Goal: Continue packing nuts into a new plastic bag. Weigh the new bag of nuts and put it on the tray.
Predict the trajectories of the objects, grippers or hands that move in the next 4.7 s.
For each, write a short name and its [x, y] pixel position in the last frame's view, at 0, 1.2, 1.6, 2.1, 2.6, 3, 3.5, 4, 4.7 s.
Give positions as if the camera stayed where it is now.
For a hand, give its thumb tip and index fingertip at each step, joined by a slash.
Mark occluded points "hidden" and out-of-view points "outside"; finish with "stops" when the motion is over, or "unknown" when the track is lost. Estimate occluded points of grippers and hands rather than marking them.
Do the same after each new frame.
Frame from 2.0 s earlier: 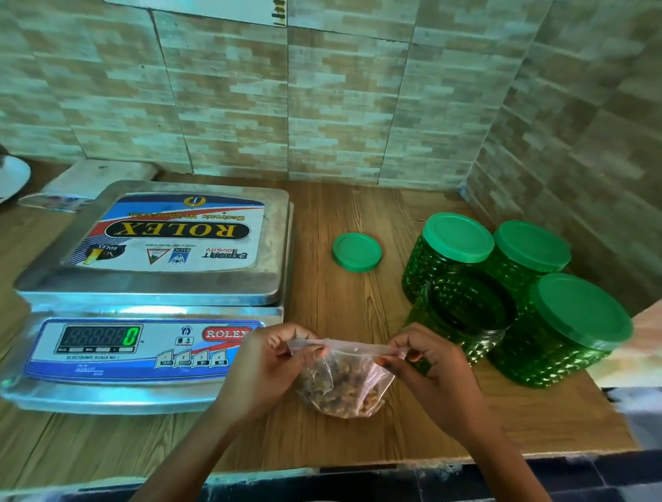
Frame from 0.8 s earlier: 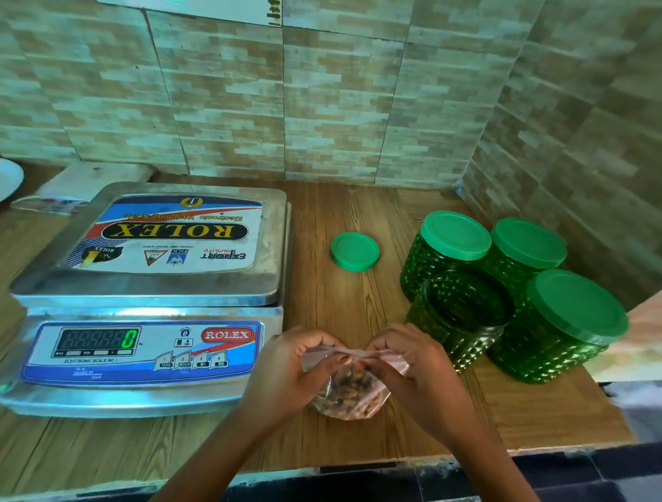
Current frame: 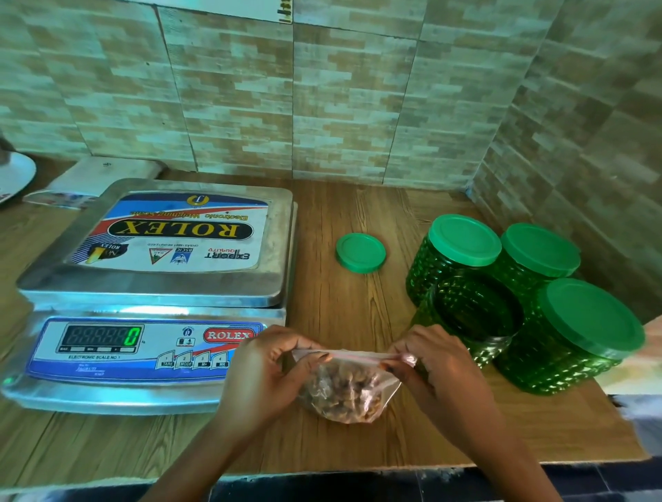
clear zip bag of pale nuts: [346, 386] [346, 382] [358, 363] [225, 247] [185, 211] [175, 216] stops
left hand: [323, 356]/[327, 353] [353, 422]/[324, 356] [362, 424]/[327, 361] [203, 281]/[192, 246] [165, 219]/[146, 176] [159, 222]/[167, 192] [81, 252]/[53, 197] outside [24, 384]/[14, 356]
right hand: [384, 359]/[384, 364] [344, 433]/[355, 373] [358, 442]/[364, 385] [221, 291]/[245, 258] [186, 221]/[220, 179] [191, 216]/[192, 191] [195, 237]/[211, 207] [307, 375]/[325, 368] [308, 369]/[319, 350]

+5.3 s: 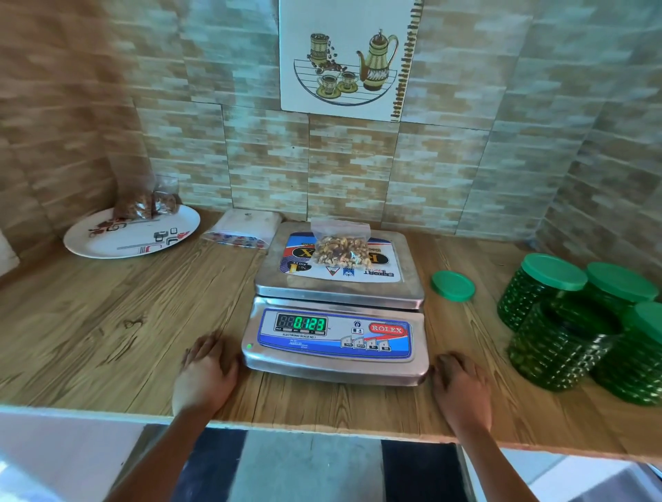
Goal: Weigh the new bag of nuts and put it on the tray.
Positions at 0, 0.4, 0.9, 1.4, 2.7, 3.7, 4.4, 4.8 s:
clear zip bag of pale nuts: [341, 245] [341, 245] [341, 245] [341, 245] [342, 249] [279, 232] [143, 225] [148, 206]
left hand: [232, 358]/[221, 337] [232, 357]/[220, 335] [232, 358]/[220, 337] [231, 361]/[221, 339] [303, 212]/[320, 228] [262, 265]/[252, 228] [122, 253]/[115, 220] [118, 228]/[119, 209]
right hand: [436, 369]/[441, 359] [435, 369]/[439, 357] [436, 370]/[439, 359] [437, 373]/[440, 363] [365, 251]/[369, 234] [277, 255]/[287, 248] [110, 248]/[149, 240] [142, 234]/[151, 216]

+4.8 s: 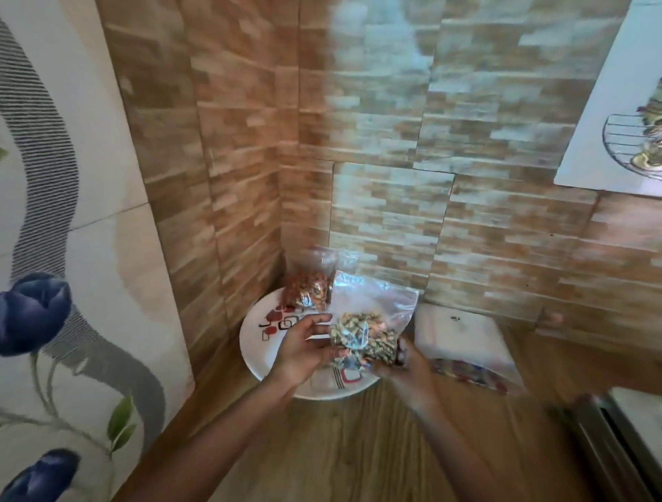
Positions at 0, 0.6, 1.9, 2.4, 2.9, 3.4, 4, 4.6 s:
clear zip bag of pale nuts: [367, 325] [354, 285] [349, 289] [349, 289] [349, 289] [349, 289] [349, 289] hidden
left hand: [329, 358]/[331, 328] [337, 297]/[331, 278] [351, 320]/[348, 295] [398, 355]/[402, 321] [518, 449]/[512, 392] outside unknown
right hand: [361, 371]/[373, 342] [349, 307]/[357, 292] [367, 326]/[375, 305] [417, 358]/[417, 328] [547, 459]/[539, 398] outside outside outside

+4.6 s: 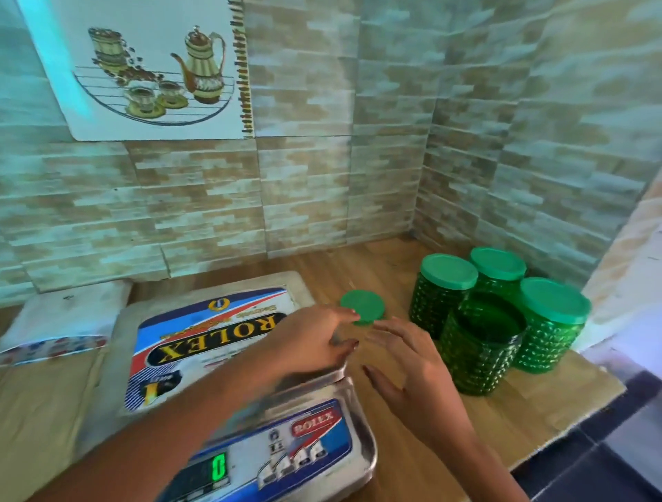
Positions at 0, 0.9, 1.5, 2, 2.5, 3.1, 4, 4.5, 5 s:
green jar lid: [362, 305] [364, 314] [498, 301] [495, 311] [494, 312] [494, 314] [493, 316] [499, 313] [485, 316]
green textured jar: [479, 347] [479, 347] [481, 352] [476, 360] [472, 361] stops
left hand: [361, 340]/[365, 307] [383, 331]/[369, 302] [526, 324]/[512, 259] [534, 329]/[506, 292] [539, 336]/[492, 285] [509, 344]/[514, 307] [497, 342]/[521, 327] [518, 333]/[521, 315] [531, 329]/[507, 313]
right hand: [365, 367]/[365, 331] [472, 316]/[465, 292] [489, 378]/[524, 305] [473, 383]/[499, 318] [476, 384]/[491, 322] [474, 387]/[500, 321] [475, 383]/[500, 321] [477, 381]/[499, 320] [471, 380]/[494, 321]

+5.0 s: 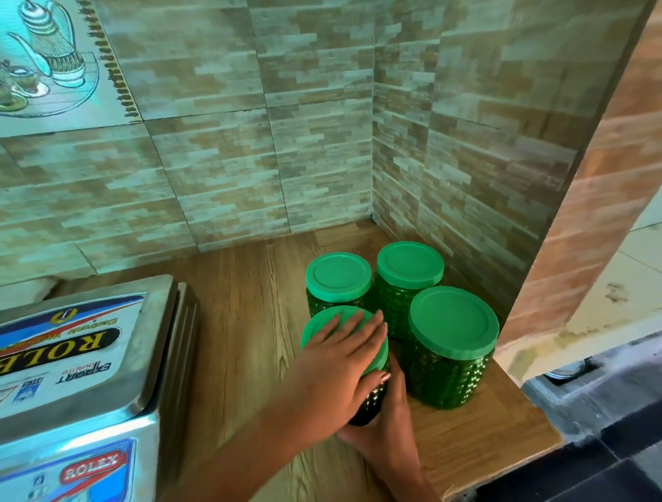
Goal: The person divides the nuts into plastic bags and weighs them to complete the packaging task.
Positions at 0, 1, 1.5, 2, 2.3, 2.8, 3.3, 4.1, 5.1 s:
green jar lid: [344, 342] [347, 343] [347, 347] [350, 343] [350, 343] [348, 345] [371, 341] [354, 349] hidden
green textured jar: [354, 391] [354, 392] [349, 390] [355, 392] [353, 393] [349, 395] [370, 391] [350, 402] hidden
left hand: [384, 367]/[381, 338] [402, 358]/[376, 303] [371, 375]/[392, 328] [382, 370]/[387, 322] [378, 371]/[388, 322] [371, 394]/[317, 326] [395, 389]/[349, 328] [338, 405]/[297, 340] outside
right hand: [318, 422]/[376, 343] [323, 424]/[370, 355] [322, 425]/[380, 345] [326, 424]/[376, 346] [328, 425]/[378, 349] [335, 436]/[391, 366] [368, 477]/[398, 412] [348, 462]/[350, 430] outside

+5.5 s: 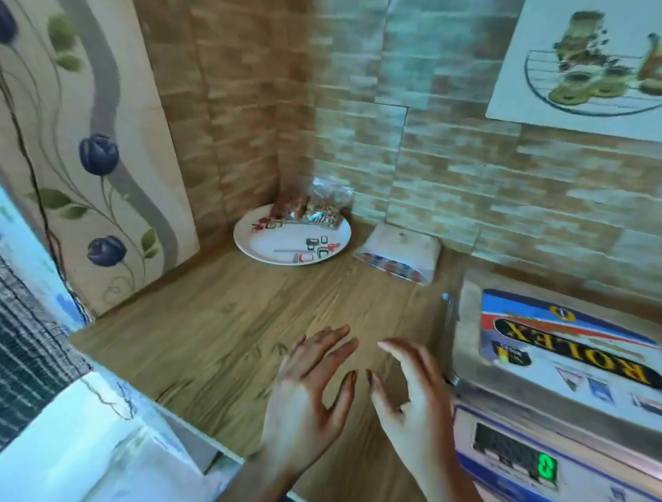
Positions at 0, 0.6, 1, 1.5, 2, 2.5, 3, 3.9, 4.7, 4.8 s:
empty clear zip bag: hidden hidden hidden [396, 259] [396, 253] [384, 250] [361, 262] [537, 455] outside outside
left hand: [350, 372]/[357, 340] [344, 287]/[357, 277] [383, 267]/[389, 266] [374, 259]/[377, 260] [383, 247]/[385, 249] [369, 242]/[377, 244] [345, 252]/[347, 246] [568, 423]/[555, 398] outside outside

